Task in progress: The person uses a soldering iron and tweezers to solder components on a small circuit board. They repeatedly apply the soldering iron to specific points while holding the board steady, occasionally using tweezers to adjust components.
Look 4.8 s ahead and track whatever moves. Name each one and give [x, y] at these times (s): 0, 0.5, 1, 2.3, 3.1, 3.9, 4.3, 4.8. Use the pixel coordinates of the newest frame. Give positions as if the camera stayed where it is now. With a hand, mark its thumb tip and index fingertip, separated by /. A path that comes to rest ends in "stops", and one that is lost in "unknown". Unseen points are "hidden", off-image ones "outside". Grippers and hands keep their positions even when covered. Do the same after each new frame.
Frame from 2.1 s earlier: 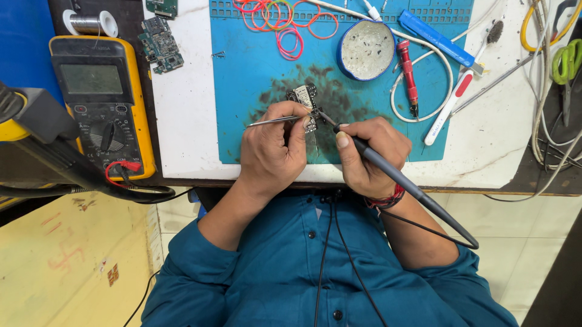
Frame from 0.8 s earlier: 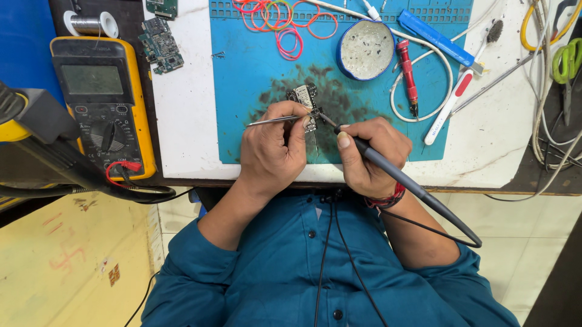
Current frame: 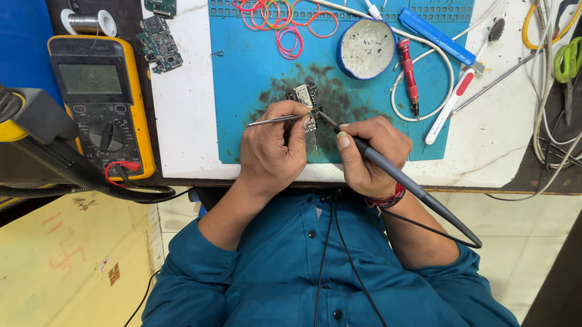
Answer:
grey soldering iron: [391, 168] [391, 168] [391, 168] [393, 163] [346, 174] [380, 167] [390, 172] [389, 170]
metal tweezers: [279, 119] [279, 119] [279, 119] [279, 117] [262, 125] [259, 116] [275, 114] [279, 116]
left hand: [305, 118]/[301, 110] [305, 118]/[301, 110] [305, 118]/[300, 110] [305, 118]/[299, 111] [295, 117]/[288, 106] [295, 117]/[291, 106] [300, 116]/[297, 109] [303, 120]/[298, 113]
right hand: [343, 131]/[347, 129] [343, 131]/[348, 128] [341, 130]/[347, 128] [351, 119]/[355, 118] [324, 144]/[326, 127] [347, 134]/[358, 122] [342, 141]/[348, 135] [339, 137]/[346, 134]

